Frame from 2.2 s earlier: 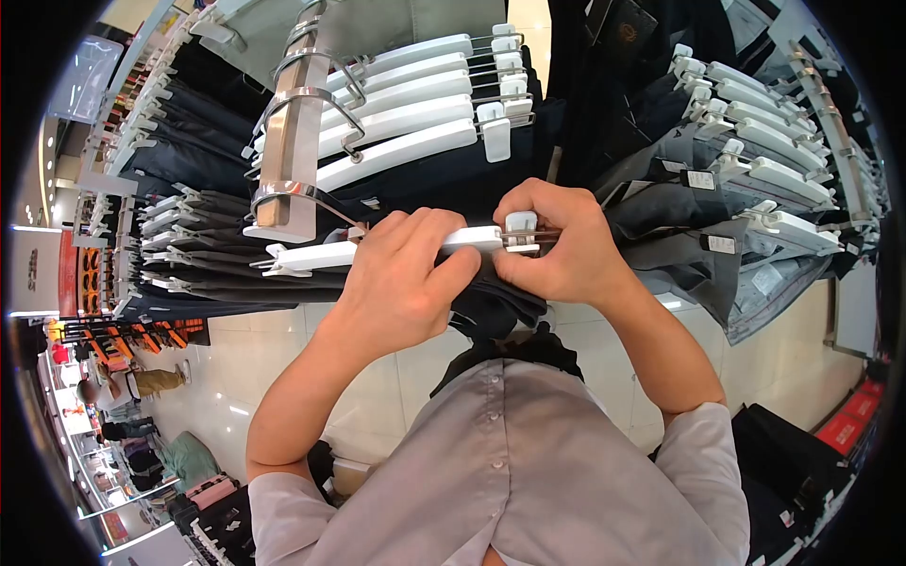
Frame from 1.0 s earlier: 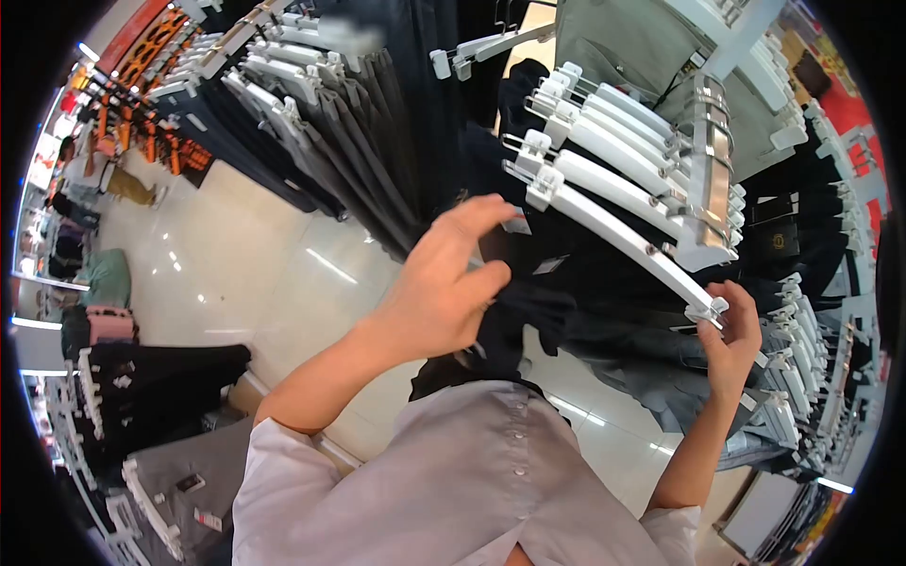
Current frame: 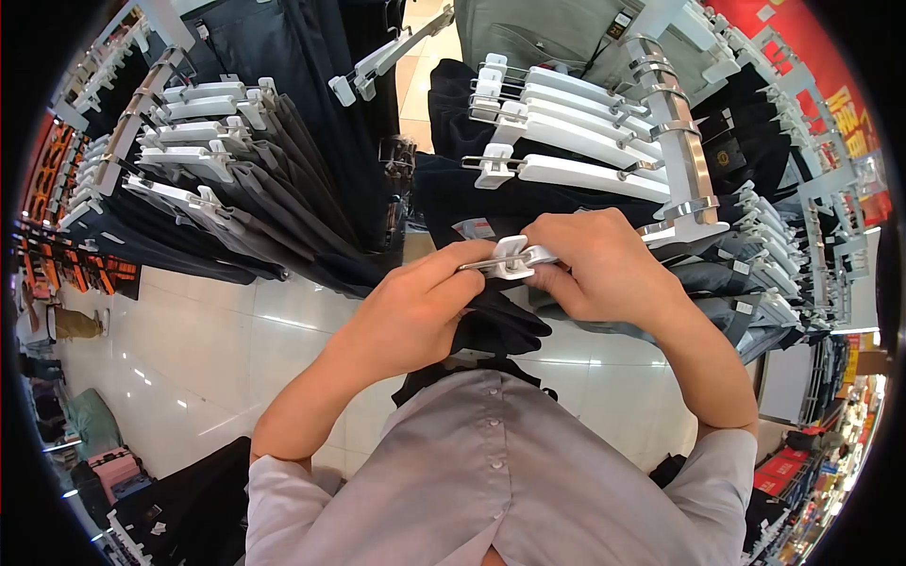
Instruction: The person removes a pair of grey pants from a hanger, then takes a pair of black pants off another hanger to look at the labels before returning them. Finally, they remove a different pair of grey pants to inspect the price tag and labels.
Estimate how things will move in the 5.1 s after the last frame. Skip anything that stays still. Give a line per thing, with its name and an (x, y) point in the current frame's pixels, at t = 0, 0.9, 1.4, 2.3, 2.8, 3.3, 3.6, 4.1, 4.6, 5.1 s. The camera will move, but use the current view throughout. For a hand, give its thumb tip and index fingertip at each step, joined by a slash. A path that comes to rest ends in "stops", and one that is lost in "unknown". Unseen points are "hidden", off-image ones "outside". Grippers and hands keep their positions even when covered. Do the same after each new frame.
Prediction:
black pants: (501, 320) (522, 333) (514, 341) (542, 326) (668, 313) (673, 302) (663, 289) (654, 278) (639, 282) (603, 315)
white clip hanger: (609, 243) (597, 249) (596, 252) (583, 233) (583, 233) (583, 233) (583, 233) (583, 233) (577, 231) (585, 235)
left hand: (455, 305)/(474, 289) (458, 320)/(508, 297) (459, 323)/(493, 304) (494, 340)/(515, 318) (663, 324)/(662, 304) (662, 308)/(660, 292) (647, 286)/(648, 276) (648, 276)/(645, 265) (636, 269)/(629, 266) (641, 270)/(639, 256)
right hand: (536, 277)/(534, 249) (534, 296)/(529, 254) (521, 306)/(508, 237) (523, 345)/(549, 296) (670, 310)/(674, 297) (682, 286)/(685, 277) (675, 283)/(677, 274) (698, 257)/(702, 223) (677, 255)/(675, 233) (678, 257)/(680, 244)

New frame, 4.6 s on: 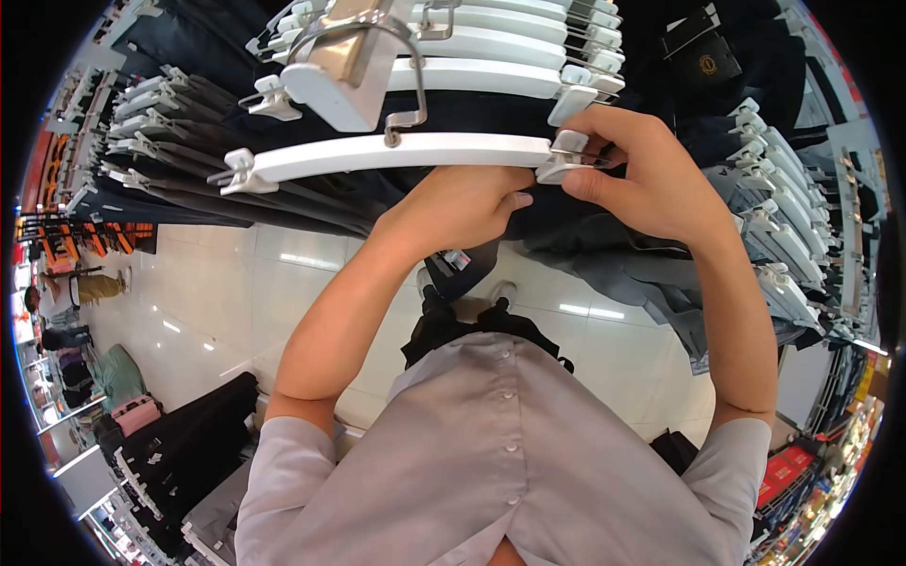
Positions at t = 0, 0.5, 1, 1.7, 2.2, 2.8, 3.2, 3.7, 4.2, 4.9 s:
black pants: (531, 219) (478, 262) (476, 251) (489, 217) (404, 222) (385, 232) (378, 231) (398, 218) (369, 221) (359, 220)
white clip hanger: (401, 150) (408, 154) (413, 151) (437, 161) (436, 154) (430, 153) (423, 141) (426, 142) (423, 129) (424, 146)
left hand: (521, 199)/(517, 196) (532, 202)/(536, 183) (535, 203)/(528, 197) (405, 246)/(409, 215) (284, 221)/(280, 197) (262, 232)/(260, 211) (263, 227)/(244, 234) (290, 232)/(285, 233) (249, 212)/(255, 216) (229, 204)/(235, 207)
right hand: (567, 176)/(569, 143) (562, 179)/(576, 160) (568, 193)/(567, 165) (574, 192)/(555, 114) (566, 187)/(545, 112) (552, 190)/(537, 119) (541, 185)/(536, 117) (540, 183)/(536, 119) (540, 185)/(534, 129) (550, 186)/(538, 137)

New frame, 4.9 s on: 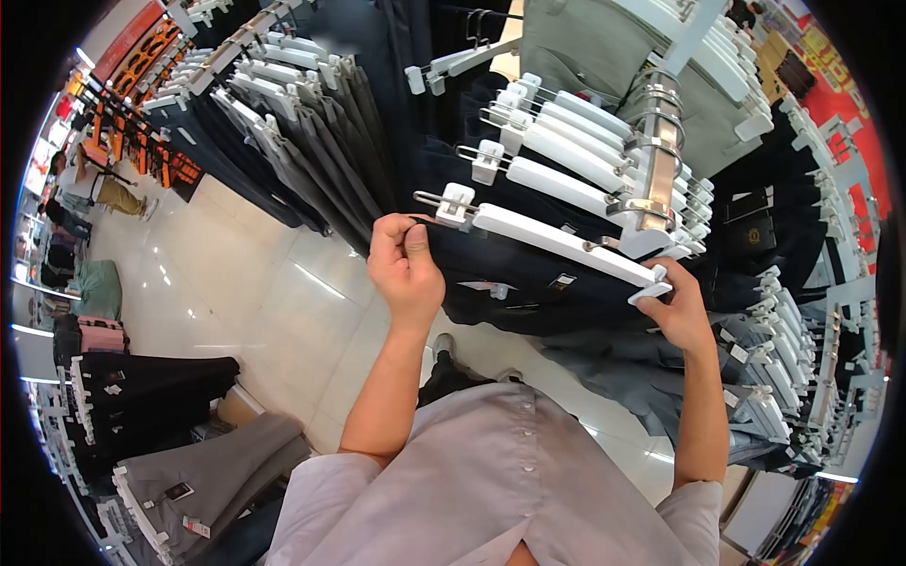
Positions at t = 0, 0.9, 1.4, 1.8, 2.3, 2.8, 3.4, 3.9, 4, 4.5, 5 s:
black pants: (521, 286) (524, 282) (508, 280) (498, 309) (496, 271) (499, 291) (493, 304) (543, 297) stops
white clip hanger: (563, 246) (565, 241) (556, 242) (573, 255) (538, 238) (560, 244) (582, 250) (579, 241) stops
grey pants: (644, 385) (644, 385) (644, 385) (644, 385) (644, 385) (644, 385) (644, 385) (644, 385) (644, 385) (713, 418) (698, 407)
left hand: (417, 220)/(419, 225) (415, 221)/(417, 227) (414, 220)/(414, 227) (413, 222)/(417, 229) (407, 215)/(410, 221) (419, 214)/(420, 215) (432, 209)/(426, 206) (448, 241)/(446, 231) (567, 316)/(576, 314) (704, 428)/(713, 385) (713, 417)/(717, 404)
right hand: (639, 306)/(642, 270) (638, 302)/(640, 259) (566, 320)/(580, 297) (431, 226)/(447, 176) (427, 202)/(444, 188) (434, 226)/(447, 202) (438, 221)/(438, 177) (633, 354)/(643, 352) (665, 393)/(674, 393) (722, 464)/(734, 457) (692, 453)/(703, 434)

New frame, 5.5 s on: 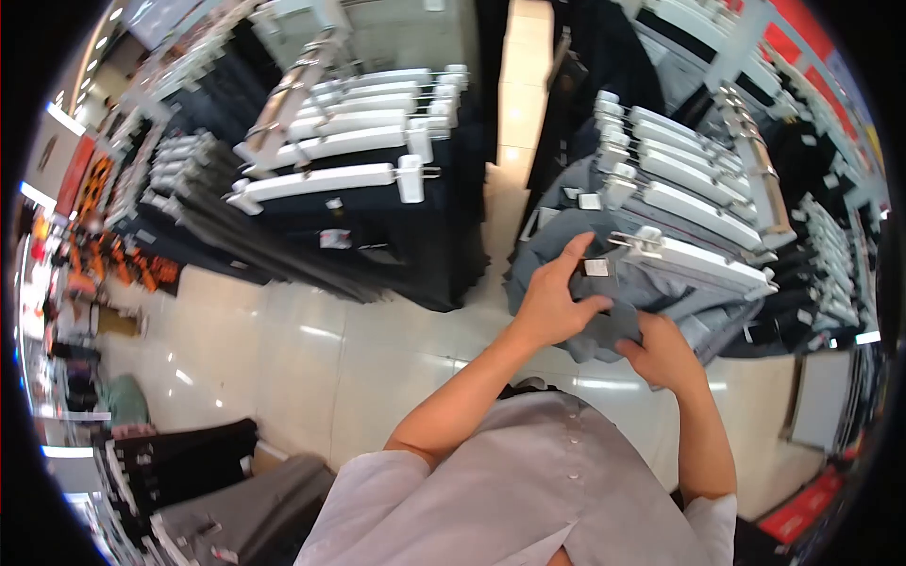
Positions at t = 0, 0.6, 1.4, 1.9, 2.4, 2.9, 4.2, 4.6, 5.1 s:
grey pants: (616, 297) (629, 312) (629, 314) (658, 331) (660, 343) (654, 352) (630, 390) (690, 409) (667, 388)
white clip hanger: (704, 263) (702, 266) (740, 257) (702, 256) (705, 263) (708, 251) stops
left hand: (604, 302)/(591, 244) (613, 290)/(619, 266) (641, 320)/(642, 307) (709, 334)/(715, 320) (719, 325)/(722, 313) (699, 360)/(694, 352) (521, 424)/(528, 389) (634, 557)/(662, 531) (616, 458)/(621, 446)
right hand: (626, 341)/(624, 323) (641, 272)/(643, 235) (758, 306)/(767, 297) (744, 300)/(744, 272) (747, 305)/(745, 290) (767, 295)/(775, 281) (785, 417)/(792, 386) (809, 457)/(829, 434) (795, 419)/(804, 398)

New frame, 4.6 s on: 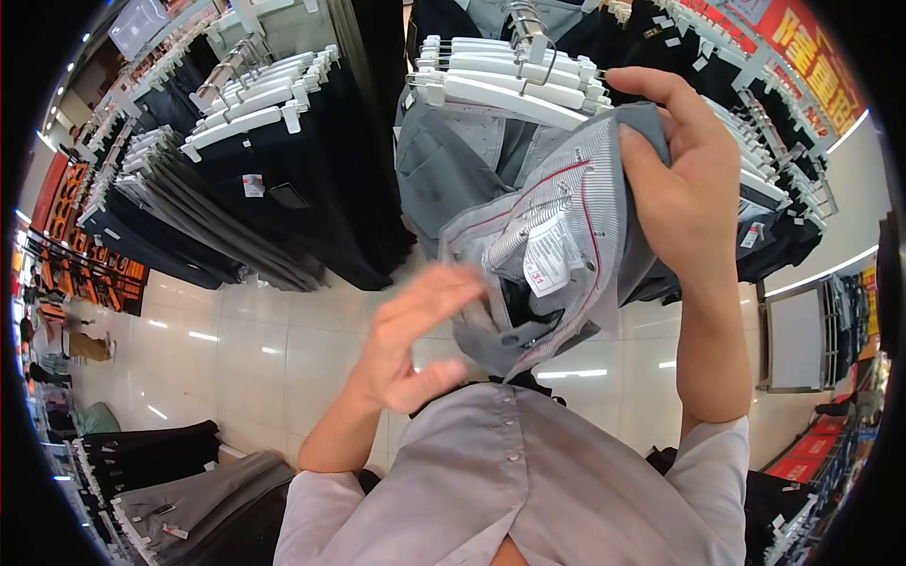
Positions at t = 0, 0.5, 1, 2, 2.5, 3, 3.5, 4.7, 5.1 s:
grey pants: (545, 248) (539, 247) (530, 238) (512, 204) (484, 207) (478, 219) (478, 224) (509, 241) (513, 232)
left hand: (461, 364)/(479, 311) (441, 274)/(446, 265) (452, 274)/(458, 257) (488, 260)/(498, 251) (472, 247)/(485, 240) (462, 245)/(462, 251) (459, 250)/(460, 253) (453, 294)/(453, 240) (436, 315)/(439, 253)
right hand: (624, 133)/(611, 85) (620, 155)/(596, 116) (594, 154)/(560, 104) (544, 115)/(521, 86) (520, 299)/(541, 245) (531, 284)/(538, 238) (534, 281)/(535, 245) (549, 203)/(585, 186) (647, 75)/(641, 84)

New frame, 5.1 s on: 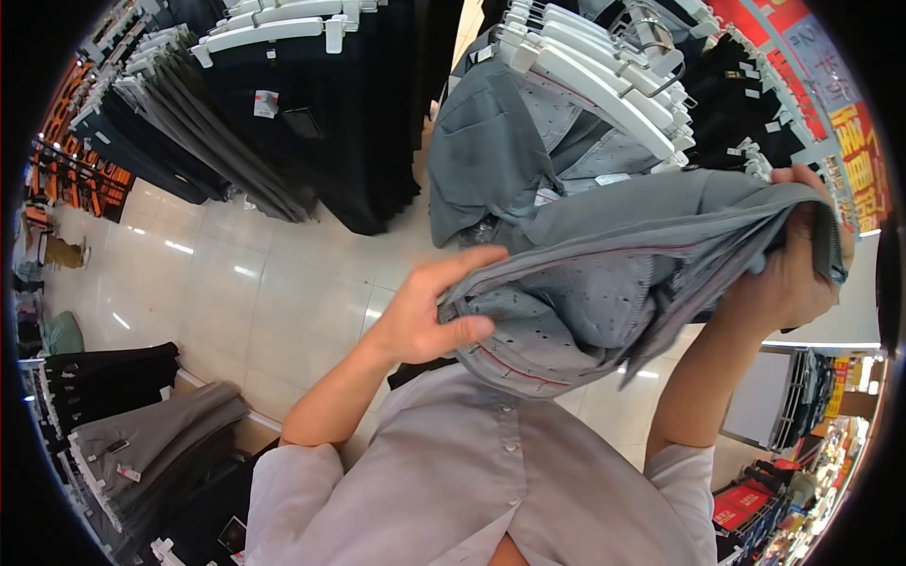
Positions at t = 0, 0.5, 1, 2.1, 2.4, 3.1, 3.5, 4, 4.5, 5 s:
grey pants: (623, 276) (615, 223) (549, 196) (558, 207) (556, 210) (555, 239) (557, 233) (585, 265) (599, 282) (609, 295)
left hand: (490, 332)/(503, 254) (529, 272)/(546, 239) (529, 179)/(546, 166) (543, 293)/(547, 244) (563, 321)/(576, 261) (428, 239)/(472, 223) (398, 236)/(440, 221) (438, 281)/(411, 235) (459, 258)/(466, 206) (461, 296)/(478, 271)
right hand: (805, 184)/(794, 186) (734, 161)/(748, 194) (539, 267)/(570, 221) (591, 254)/(582, 213) (589, 256)/(580, 217) (612, 219)/(597, 196) (630, 219)/(622, 192) (648, 264)/(644, 228) (693, 263)/(703, 230) (712, 289)/(724, 257)

